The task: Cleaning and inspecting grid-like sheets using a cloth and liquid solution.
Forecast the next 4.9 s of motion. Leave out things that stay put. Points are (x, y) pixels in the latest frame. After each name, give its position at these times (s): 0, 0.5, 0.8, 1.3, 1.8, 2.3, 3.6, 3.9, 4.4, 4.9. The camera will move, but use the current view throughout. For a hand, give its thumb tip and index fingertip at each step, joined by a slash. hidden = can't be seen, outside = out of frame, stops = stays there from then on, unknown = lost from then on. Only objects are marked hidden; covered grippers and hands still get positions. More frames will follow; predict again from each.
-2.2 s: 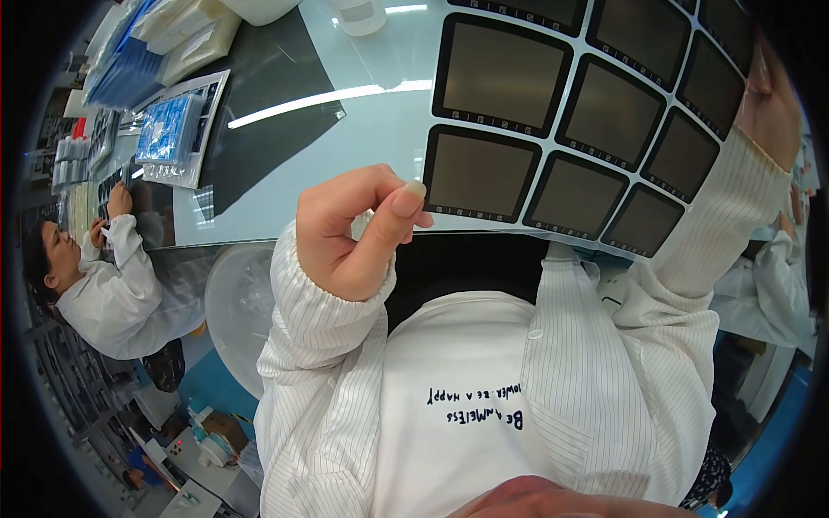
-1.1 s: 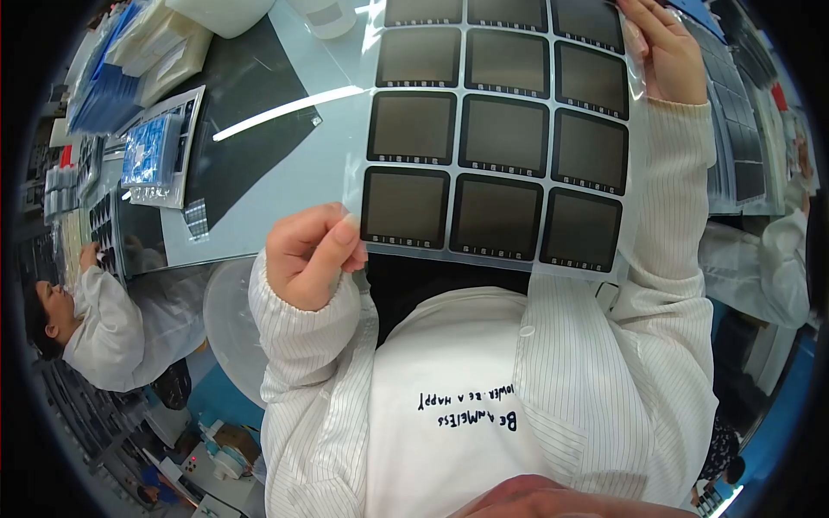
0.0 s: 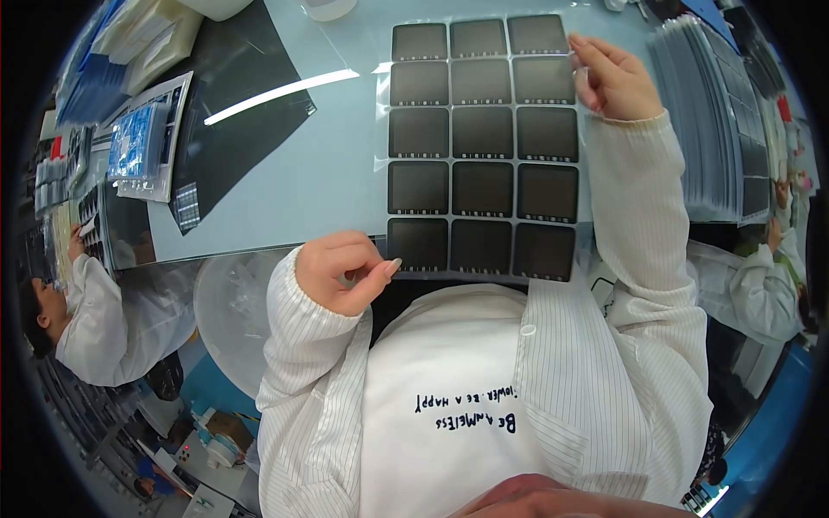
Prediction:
clear sheet with grid of black panels: (483, 133) (480, 134) (472, 131) (458, 126) (458, 101) (460, 104) (465, 116) (430, 136) (231, 152) (247, 142)
small black panel: (482, 188) (481, 184) (472, 184) (458, 182) (370, 211) (288, 310) hidden hidden (294, 309) (294, 309)
left hand: (389, 268)/(374, 280) (426, 268)/(379, 262) (468, 214)/(420, 198) (455, 189)/(416, 199) (346, 207)/(348, 231) (279, 301)/(281, 320) (375, 235)/(391, 246) (334, 252)/(348, 265) (197, 240)/(212, 243) (208, 241)/(220, 257)
right hand: (571, 42)/(556, 44) (530, 199)/(527, 190) (524, 208)/(516, 186) (499, 202)/(487, 166) (521, 166)/(536, 118) (537, 214)/(554, 141) (557, 204)/(556, 160) (532, 235)/(524, 183) (532, 344)/(499, 264) (764, 383)/(717, 432)

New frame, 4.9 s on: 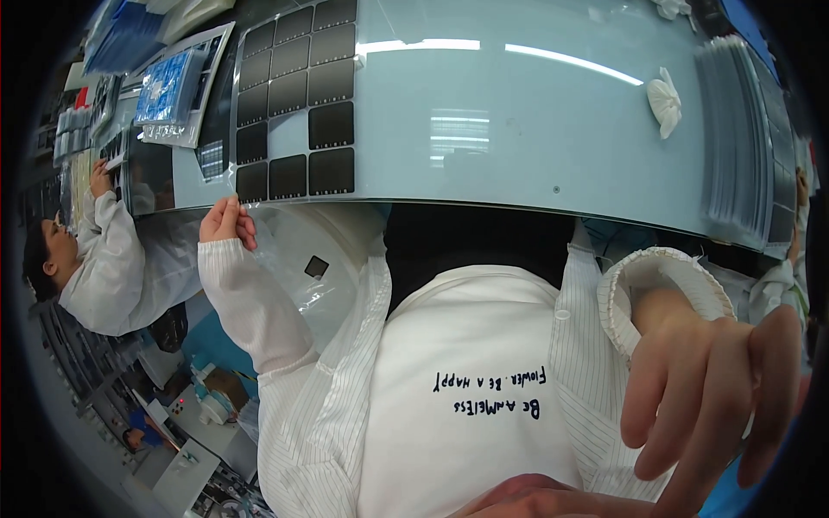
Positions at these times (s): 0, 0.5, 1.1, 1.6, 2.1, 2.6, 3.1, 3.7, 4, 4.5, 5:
clear sheet with grid of black panels: (288, 93) (284, 69) (281, 52) stops
clear sheet with grid of black panels: hidden hidden hidden hidden hidden hidden hidden outside outside (553, 163) (578, 279)
small black panel: (316, 268) (316, 268) (316, 268) (308, 271) (304, 272) (296, 263) hidden hidden hidden hidden hidden
left hand: (232, 194)/(242, 211) (221, 160)/(231, 176) (200, 219)/(205, 221) (327, 254)/(312, 250) (312, 276)/(303, 266) (296, 268)/(289, 262) (236, 195)/(214, 194) (204, 218)/(178, 236) (280, 173)/(255, 152) (394, 101)/(434, 68) (411, 216)/(449, 154)
right hand: (777, 394)/(734, 435) (756, 376)/(673, 464) (766, 367)/(721, 407) (780, 344)/(760, 324) (774, 206)/(739, 136) (751, 182)/(724, 141) (771, 199)/(741, 178) outside outside (684, 189)/(689, 168) (680, 254)/(692, 258)

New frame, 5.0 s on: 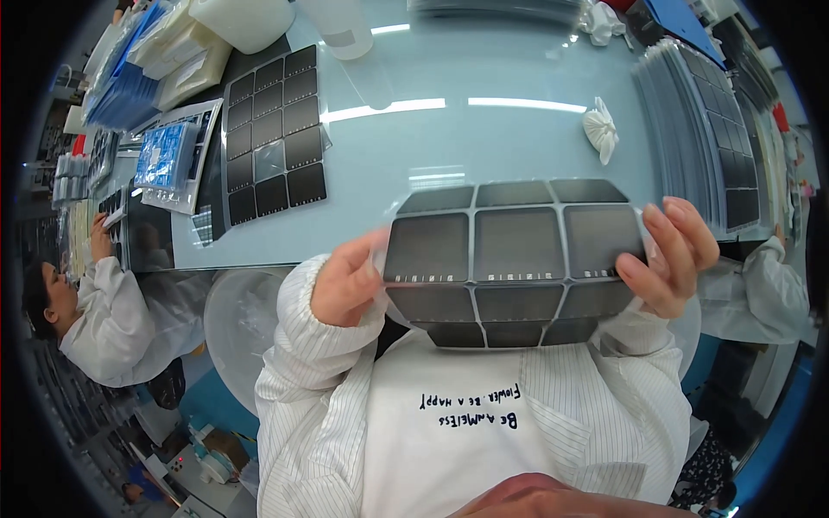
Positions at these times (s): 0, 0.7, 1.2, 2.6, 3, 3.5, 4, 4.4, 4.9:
clear sheet with grid of black panels: (516, 302) (478, 246) (497, 268) (463, 273) (459, 274) (446, 265) (447, 266) (441, 273) (435, 283)
small black panel: hidden (577, 139) (590, 169) (562, 172) (561, 179) (531, 195) (497, 181) (460, 264) (244, 204)
left hand: (375, 266)/(408, 214) (378, 229)/(315, 144) (403, 261)/(344, 161) (348, 259)/(286, 172) (346, 251)/(279, 165) (345, 228)/(286, 154) (380, 213)/(303, 144) (483, 308)/(475, 209) (194, 230)/(222, 156)
right hand: (612, 264)/(618, 264) (617, 202)/(587, 187) (618, 194)/(603, 203) (598, 201)/(584, 209) (598, 182)/(577, 200) (583, 195)/(562, 225) (502, 253)/(501, 202) (468, 299)/(457, 278) (491, 280)/(463, 236)

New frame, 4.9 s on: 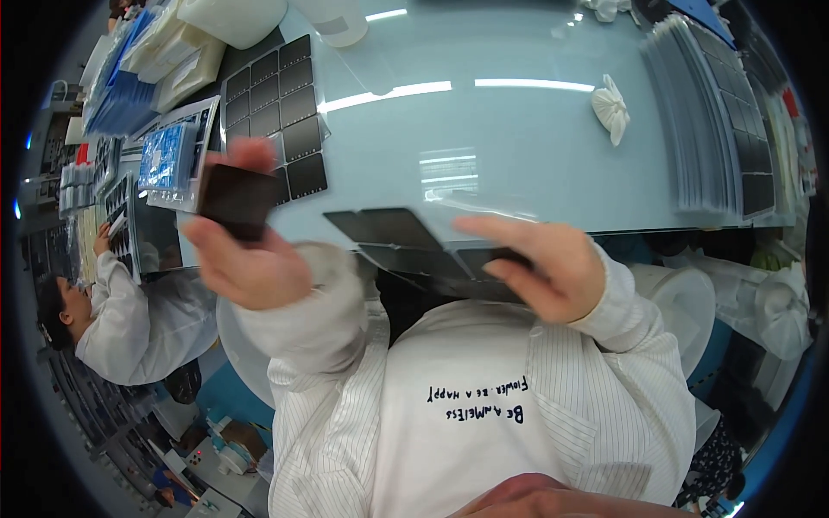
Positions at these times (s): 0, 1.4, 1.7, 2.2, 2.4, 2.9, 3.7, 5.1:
clear sheet with grid of black panels: (440, 273) (512, 242) (508, 242) (487, 240) (478, 237) (499, 172) (534, 171) (585, 106)
small black panel: (240, 201) (345, 227) (338, 233) (319, 226) (311, 225) (336, 238) (359, 254) (360, 262)
left hand: (188, 231)/(215, 154) (382, 222)/(345, 130) (375, 227)/(334, 135) (348, 216)/(319, 140) (332, 215)/(312, 147) (359, 238)/(363, 204) (390, 248)/(392, 243) (399, 254)/(408, 237)
right hand: (500, 269)/(469, 224) (654, 159)/(649, 101) (652, 158)/(644, 121) (644, 152)/(629, 126) (635, 144)/(620, 121) (673, 106)/(658, 69) (704, 114)/(692, 75) (743, 89)/(731, 50)

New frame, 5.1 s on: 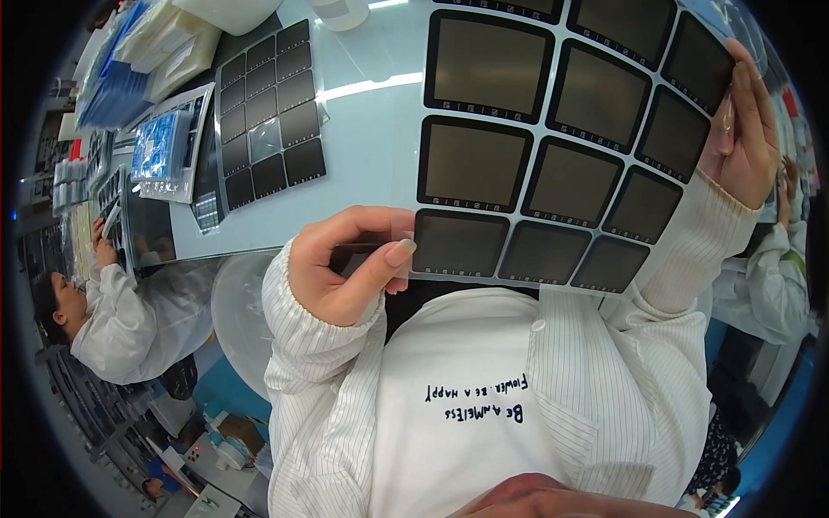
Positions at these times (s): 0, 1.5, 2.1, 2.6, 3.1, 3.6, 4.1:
clear sheet with grid of black panels: (598, 96) (488, 24) (603, 31) (547, 87) (525, 104) (516, 106) (515, 107)
small black panel: (361, 255) (262, 236) (332, 234) (362, 234) (351, 248) (345, 257) (340, 260)
left hand: (402, 246)/(411, 228) (297, 211)/(285, 142) (391, 213)/(391, 145) (406, 234)/(406, 175) (390, 246)/(391, 193) (383, 252)/(382, 194) (379, 260)/(378, 197)

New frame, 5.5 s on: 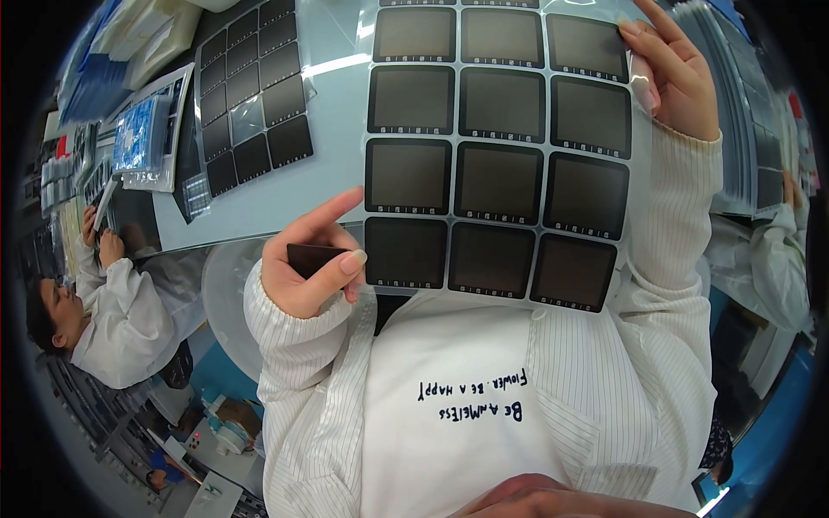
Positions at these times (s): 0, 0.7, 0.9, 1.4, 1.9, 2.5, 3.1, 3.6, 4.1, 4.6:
clear sheet with grid of black panels: (503, 105) (508, 113) (507, 112) (475, 76) (480, 86) stops
small black panel: (315, 260) (321, 260) (324, 256) (353, 190) (345, 208) hidden hidden hidden hidden hidden
white wadded cloth: hidden hidden hidden hidden (623, 80) (584, 94) (520, 120) (483, 159) (536, 132) (473, 153)
left hand: (350, 261)/(353, 192) (359, 261)/(362, 197) (361, 257)/(364, 196) (388, 181)/(379, 141) (337, 177)/(354, 157) (266, 206)/(279, 208) (343, 200)/(339, 194) (381, 200)/(385, 173) (393, 181)/(392, 140) (392, 180)/(390, 141)
right hand: (640, 31)/outside (711, 91)/(731, 27) (708, 91)/(728, 28) outside (616, 63)/(633, 47) (614, 89)/(628, 77) (513, 125)/(530, 114) (455, 181)/(478, 169) (520, 144)/(541, 130) (467, 169)/(484, 146)

